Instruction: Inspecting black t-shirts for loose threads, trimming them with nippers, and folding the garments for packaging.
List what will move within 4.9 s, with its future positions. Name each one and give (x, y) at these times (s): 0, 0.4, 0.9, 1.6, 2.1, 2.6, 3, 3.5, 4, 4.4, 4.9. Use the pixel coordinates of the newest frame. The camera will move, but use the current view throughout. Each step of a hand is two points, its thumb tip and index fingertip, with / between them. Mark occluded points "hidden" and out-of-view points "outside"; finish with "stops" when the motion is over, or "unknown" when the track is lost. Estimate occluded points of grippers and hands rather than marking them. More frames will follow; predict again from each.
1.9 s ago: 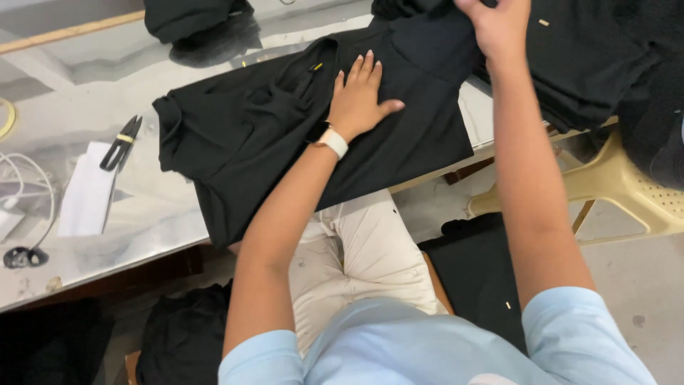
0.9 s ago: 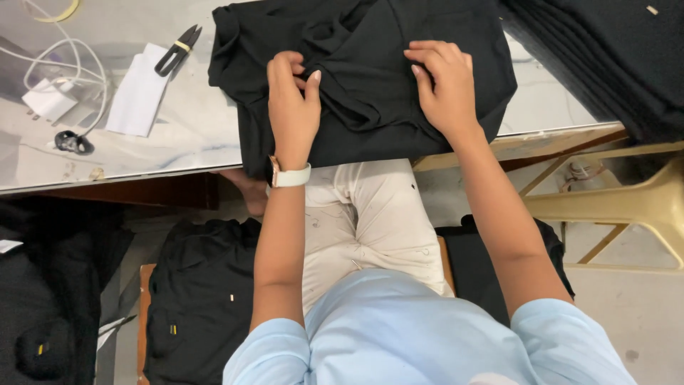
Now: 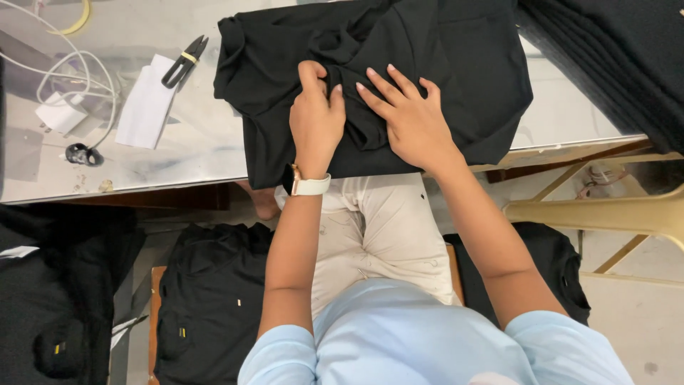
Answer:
black t-shirt: (372, 86) (374, 88) (369, 87) (367, 83) (365, 96) (373, 87) (373, 82) (395, 80) (378, 78) (379, 70) (369, 93)
left hand: (335, 85)/(325, 82) (330, 85)/(317, 82) (359, 107)/(350, 121) (371, 104)/(362, 117) (271, 88)/(280, 83) (333, 80)/(335, 94) (359, 93)/(348, 104) (291, 79)/(283, 70) (178, 0)/(172, 12) (148, 4)/outside (299, 2)/outside
right hand: (394, 113)/(360, 88) (374, 141)/(355, 120) (388, 117)/(394, 110) (383, 131)/(388, 94) (358, 140)/(360, 122) (386, 65)/(400, 78) (379, 52)/(390, 67) (616, 9)/(610, 20) outside (281, 86)/(287, 11) outside

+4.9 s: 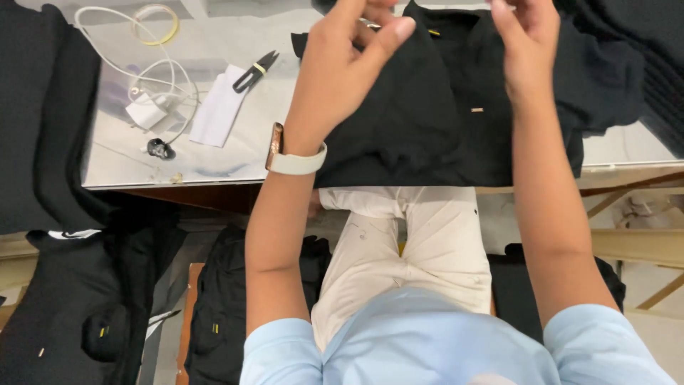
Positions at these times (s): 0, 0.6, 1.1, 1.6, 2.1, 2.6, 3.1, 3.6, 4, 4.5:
black t-shirt: (454, 107) (439, 106) (438, 114) (438, 117) (438, 115) (447, 116) (445, 120) stops
black thread nippers: (255, 72) (255, 72) (255, 72) (255, 72) (259, 69) (402, 145) (380, 150) (379, 156) (374, 154) (382, 160)
left hand: (402, 28)/outside (397, 54)/(405, 64) (416, 73)/(417, 77) (419, 75)/(418, 78) (241, 74)/(242, 68) (409, 140)/(387, 127) (393, 148)/(377, 139) (391, 163)/(379, 152) (386, 157)/(376, 152) (396, 165)/(384, 157)
right hand: (498, 1)/outside (463, 164)/(435, 164) (435, 198)/(411, 199) (456, 195)/(463, 197) (416, 170)/(422, 173) (448, 147)/(454, 153) (404, 186)/(427, 136) (408, 168)/(436, 134) (440, 147)/(448, 139) (434, 203)/(434, 198)

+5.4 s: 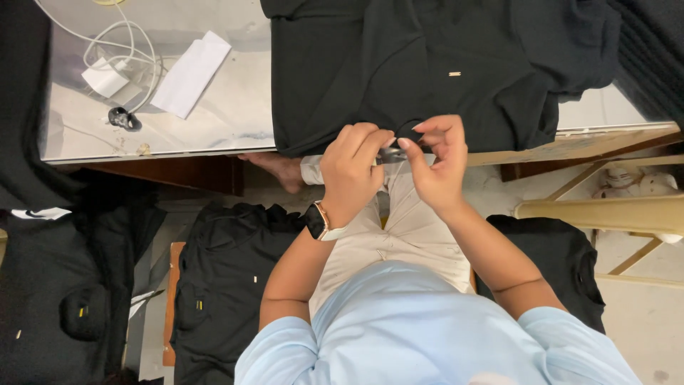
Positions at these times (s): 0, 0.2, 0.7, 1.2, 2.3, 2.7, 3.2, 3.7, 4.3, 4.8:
black thread nippers: (385, 155) (369, 141) (388, 158) (391, 171) (365, 169) (381, 164) (341, 145) (354, 158) (364, 150) (354, 152)
left hand: (380, 135)/(390, 137) (362, 129)/(379, 134) (362, 149)/(385, 141) (371, 150)/(386, 145) (355, 144)/(360, 142) (373, 138)/(376, 144) (330, 126)/(342, 133) (353, 136)/(357, 137) (379, 159)/(360, 142) (366, 159)/(360, 151)
right hand: (406, 139)/(425, 130) (407, 140)/(425, 133) (402, 146)/(416, 141) (398, 150)/(414, 144) (402, 143)/(417, 133) (395, 146)/(409, 136) (396, 148)/(399, 127) (393, 151)/(403, 134) (397, 150)/(410, 135) (400, 148)/(413, 136)

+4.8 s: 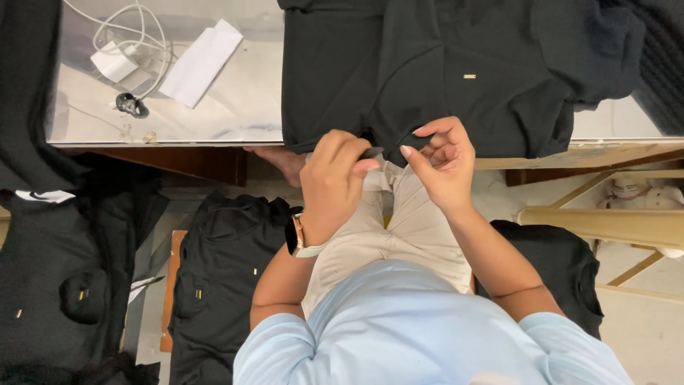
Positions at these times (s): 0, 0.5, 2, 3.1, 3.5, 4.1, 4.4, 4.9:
black thread nippers: (368, 153) (375, 141) (374, 138) (392, 152) (263, 70) (235, 77) stops
left hand: (378, 159)/(370, 150) (391, 141)/(389, 143) (375, 139)/(362, 131) (386, 155)/(380, 141) (262, 80)/(247, 51) (424, 120)/(437, 90) (430, 120)/(437, 85) (447, 110)/(445, 72)
right hand: (410, 149)/(424, 137) (407, 150)/(423, 138) (405, 152)/(420, 138) (404, 154)/(418, 134) (397, 209)/(388, 209) (469, 143)/(474, 155) (435, 164)/(452, 173) (449, 170)/(450, 184)

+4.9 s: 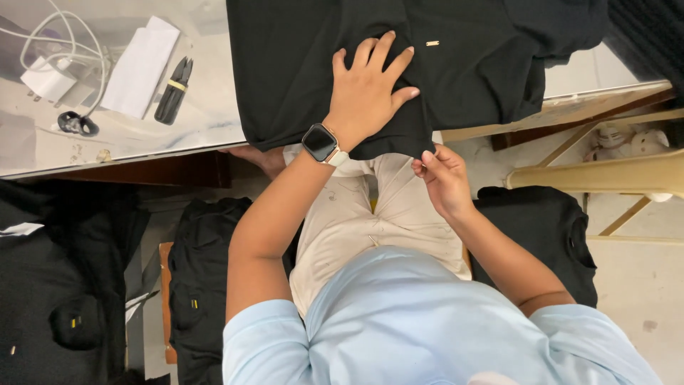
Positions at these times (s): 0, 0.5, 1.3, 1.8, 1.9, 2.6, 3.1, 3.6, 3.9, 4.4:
black t-shirt: (393, 59) (396, 56) (398, 46) (397, 41) (395, 39) (394, 47) (404, 116) (419, 32) (395, 9) (386, 54)
left hand: (416, 90)/(408, 50) (351, 133)/(363, 123) (352, 69)/(345, 85) (403, 51)/(391, 62) (397, 35)/(382, 51) (247, 104)/(236, 129) (177, 134)/(100, 77) outside (317, 102)/(301, 64) (294, 145)/(309, 121)
right hand: (426, 153)/(429, 168) (426, 121)/(413, 121) (420, 53)/(418, 67) (403, 87)/(412, 55) (406, 83)/(415, 46) (502, 116)/(538, 99) unknown

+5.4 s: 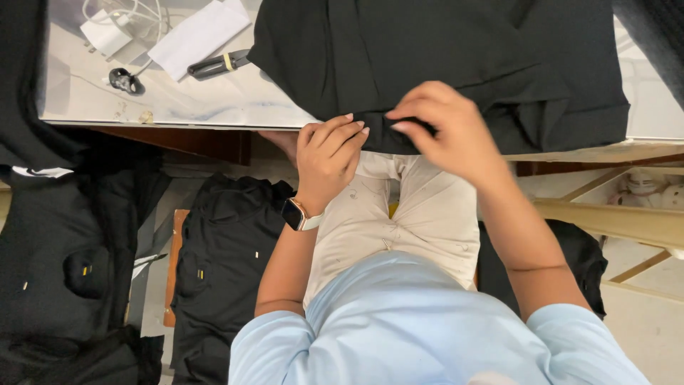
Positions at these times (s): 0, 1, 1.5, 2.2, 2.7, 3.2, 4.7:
black thread nippers: (221, 64) (224, 57) (215, 66) (336, 106) (316, 104) (299, 128) (331, 105)
left hand: (360, 134)/(370, 131) (238, 72)/(221, 50) (193, 63)/(205, 59) (340, 114)/(327, 103) (329, 112)/(311, 97) (314, 133)/(298, 120) (347, 100)/(339, 102)
right hand: (396, 121)/(393, 118) (371, 96)/(361, 102) (399, 98)/(371, 88) (384, 92)/(372, 99) (381, 84)/(374, 88) (353, 103)/(354, 111) (449, 61)/(450, 71)

